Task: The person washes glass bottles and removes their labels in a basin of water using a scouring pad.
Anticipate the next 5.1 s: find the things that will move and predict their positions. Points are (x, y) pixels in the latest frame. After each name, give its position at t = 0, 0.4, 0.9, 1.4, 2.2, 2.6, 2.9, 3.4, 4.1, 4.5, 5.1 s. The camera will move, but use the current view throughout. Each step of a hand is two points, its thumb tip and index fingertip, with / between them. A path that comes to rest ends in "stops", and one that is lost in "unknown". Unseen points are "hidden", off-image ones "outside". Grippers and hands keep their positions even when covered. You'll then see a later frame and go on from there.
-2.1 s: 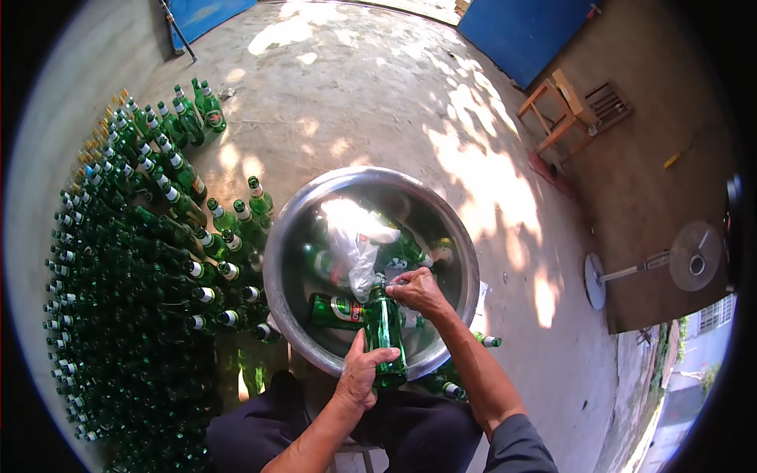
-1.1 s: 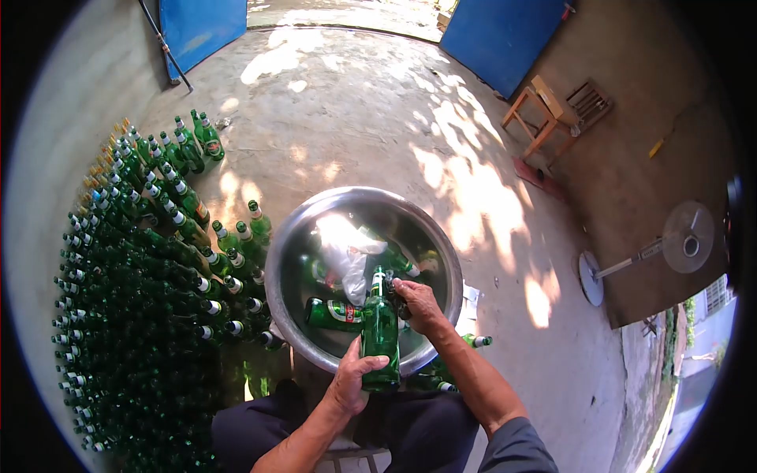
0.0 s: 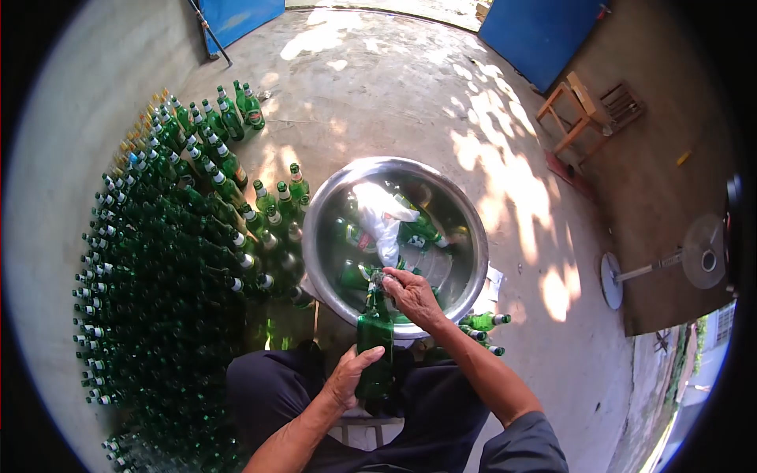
green glass bottle: (375, 341) (373, 333) (374, 332) (378, 333) (380, 326) (378, 323) (378, 323) (381, 322) (387, 325) (387, 326) (396, 328)
steel wool scouring pad: (383, 279) (377, 271) (379, 265) (385, 265) (391, 273) (390, 271) (391, 270) (402, 264) (405, 254) (402, 263) (411, 257)
left hand: (381, 349)/(385, 346) (380, 346)/(381, 340) (384, 342)/(385, 340) (385, 345)/(385, 337) (382, 336)/(392, 334) (378, 335)/(390, 332) (377, 337)/(393, 336) (377, 337)/(397, 339) (380, 338)/(402, 341) (377, 340)/(403, 343) (404, 349)/(396, 326)
right hand: (384, 282)/(380, 276) (375, 278)/(373, 257) (375, 274)/(370, 264) (381, 276)/(374, 266) (395, 278)/(385, 256) (385, 274)/(385, 244) (385, 275)/(383, 252) (395, 267)/(388, 246) (395, 259)/(394, 257) (397, 272)/(393, 256) (402, 260)/(402, 259)

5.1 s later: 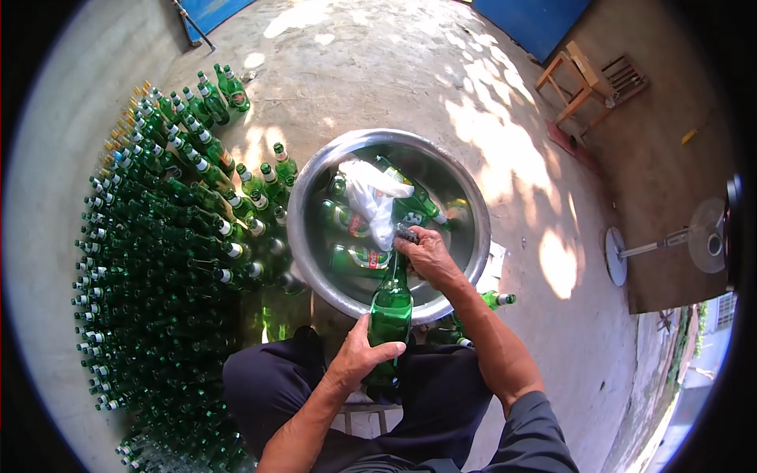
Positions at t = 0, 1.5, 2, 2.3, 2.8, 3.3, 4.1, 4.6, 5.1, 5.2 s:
green glass bottle: (390, 319) (394, 335) (402, 321) (402, 318) (396, 304) (395, 308) (393, 310) (395, 314) (395, 298) (389, 297)
steel wool scouring pad: (406, 238) (426, 274) (431, 266) (430, 264) (431, 246) (426, 247) (427, 250) (428, 237) (406, 242) (400, 249)
left hand: (399, 343)/(391, 315) (384, 361)/(410, 336) (386, 322)/(409, 322) (387, 306)/(411, 317) (381, 290)/(408, 304) (388, 302)/(404, 299) (386, 306)/(398, 295) (404, 317)/(403, 309) (405, 310)/(384, 291) (401, 310)/(385, 292)
right hand: (396, 242)/(395, 240) (425, 247)/(414, 228) (425, 247)/(417, 225) (424, 251)/(417, 225) (428, 252)/(430, 210) (418, 261)/(427, 208) (417, 258)/(423, 210) (415, 235)/(414, 234) (416, 227)/(401, 227) (410, 232)/(394, 228)

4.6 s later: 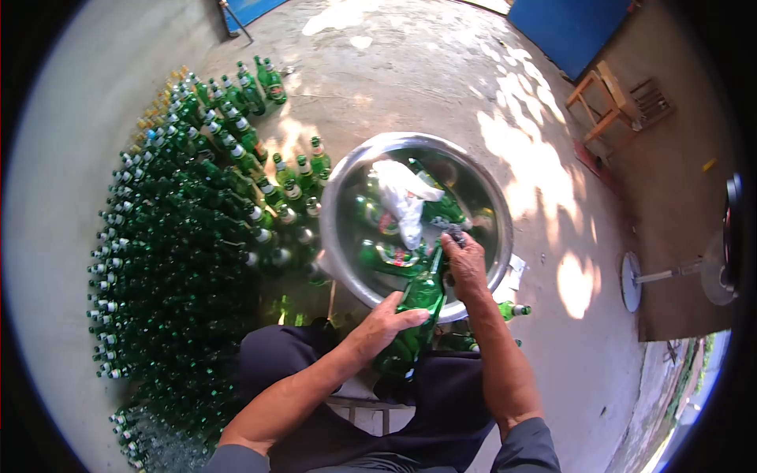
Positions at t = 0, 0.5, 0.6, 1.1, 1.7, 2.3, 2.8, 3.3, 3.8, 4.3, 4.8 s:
green glass bottle: (418, 307) (418, 293) (413, 291) (420, 305) (421, 311) (426, 309) (421, 304) (415, 298) stops
steel wool scouring pad: (454, 239) (434, 241) (428, 247) (441, 234) (436, 239) (458, 234) (444, 241) (437, 242) (443, 244) (438, 237) (438, 237)
left hand: (426, 311)/(425, 304) (428, 304)/(408, 287) (424, 303)/(408, 287) (427, 314)/(427, 302) (430, 316)/(430, 301) (436, 329)/(430, 303) (434, 325)/(422, 293) (429, 319)/(408, 290) (430, 317)/(425, 288) (433, 325)/(410, 291) (434, 320)/(413, 290)
right hand: (442, 236)/(441, 236) (444, 228)/(430, 227) (439, 231)/(423, 227) (443, 227)/(436, 236) (433, 232)/(429, 235) (440, 227)/(435, 231) (441, 234)/(430, 226) (422, 242)/(420, 235) (443, 233)/(430, 225) (437, 227)/(427, 237) (431, 227)/(420, 241)

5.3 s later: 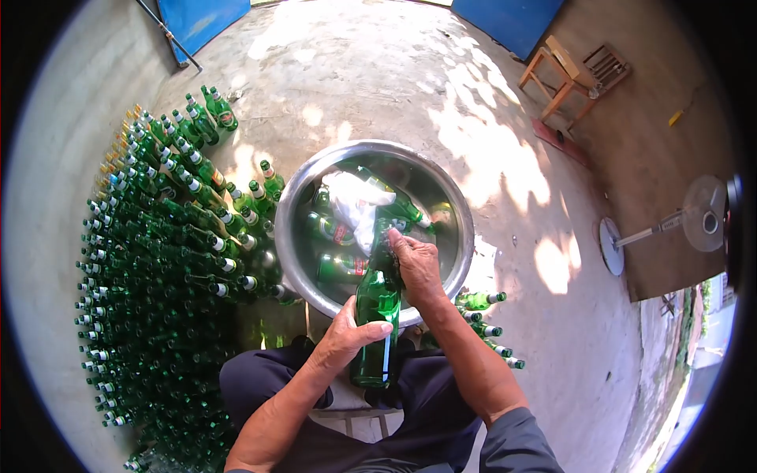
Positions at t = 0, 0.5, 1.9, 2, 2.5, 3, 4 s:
steel wool scouring pad: (397, 232) (401, 243) (389, 245) (393, 240) (384, 248) (382, 246) (395, 232)
left hand: (392, 324)/(382, 297) (396, 330)/(362, 299) (388, 326)/(365, 297) (391, 326)/(366, 297) (387, 319)/(367, 293) (384, 318)/(369, 292) (380, 320)/(387, 299)
right hand: (391, 230)/(380, 241) (383, 231)/(382, 247) (373, 239)/(366, 249) (382, 232)/(370, 247) (373, 241)/(360, 249) (373, 242)/(360, 248) (390, 229)/(372, 247)

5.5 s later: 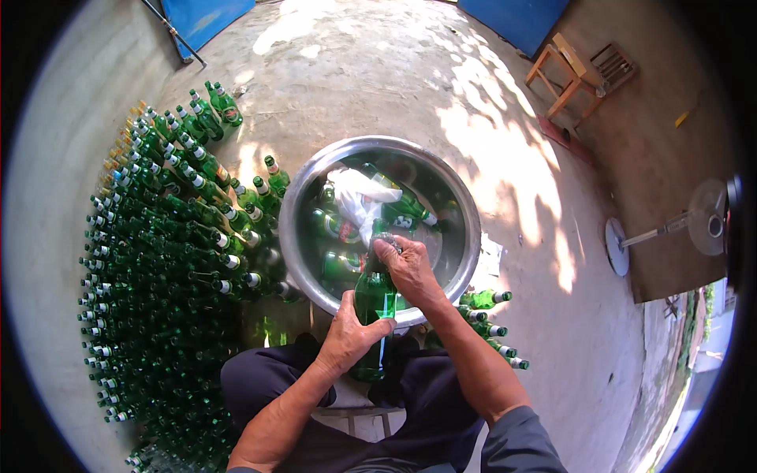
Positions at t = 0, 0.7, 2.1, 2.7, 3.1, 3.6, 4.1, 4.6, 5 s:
steel wool scouring pad: (390, 245) (388, 247) (397, 240) (402, 238) (408, 236) (409, 237) (411, 235) (402, 241) (414, 233)
left hand: (393, 319)/(373, 293) (389, 316)/(376, 292) (394, 325)/(364, 294) (398, 324)/(382, 290) (399, 327)/(375, 293) (394, 332)/(396, 300) (398, 332)/(382, 296) (395, 332)/(375, 298) (385, 326)/(392, 306)
right hand: (374, 243)/(370, 248) (372, 245)/(368, 248) (382, 234)/(375, 246) (391, 230)/(379, 241) (395, 230)/(387, 238) (401, 233)/(389, 241) (397, 234)/(392, 243) (388, 239)/(385, 247) (404, 231)/(389, 238)

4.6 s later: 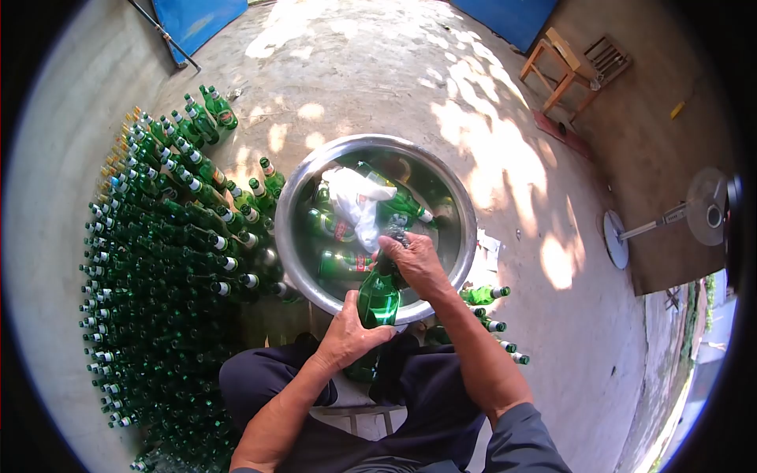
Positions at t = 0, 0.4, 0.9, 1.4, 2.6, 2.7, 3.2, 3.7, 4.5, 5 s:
steel wool scouring pad: (396, 238) (407, 229) (404, 228) (398, 236) (394, 235) (396, 233) (396, 238) (420, 233) (436, 226) hidden
left hand: (391, 330)/(371, 295) (380, 323)/(388, 303) (398, 324)/(383, 292) (379, 319)/(386, 298) (372, 315)/(388, 312) (372, 317)/(389, 315) (382, 320)/(393, 314) (384, 318)/(390, 314) (387, 313)/(391, 311) (384, 302)/(391, 301)
right hand: (381, 236)/(379, 245) (398, 228)/(383, 236) (395, 224)/(383, 231) (388, 235)/(371, 232) (384, 232)/(373, 240) (388, 231)/(376, 239) (385, 234)/(388, 247) (412, 235)/(424, 223) (431, 221)/(431, 224) (380, 253)/(372, 249)

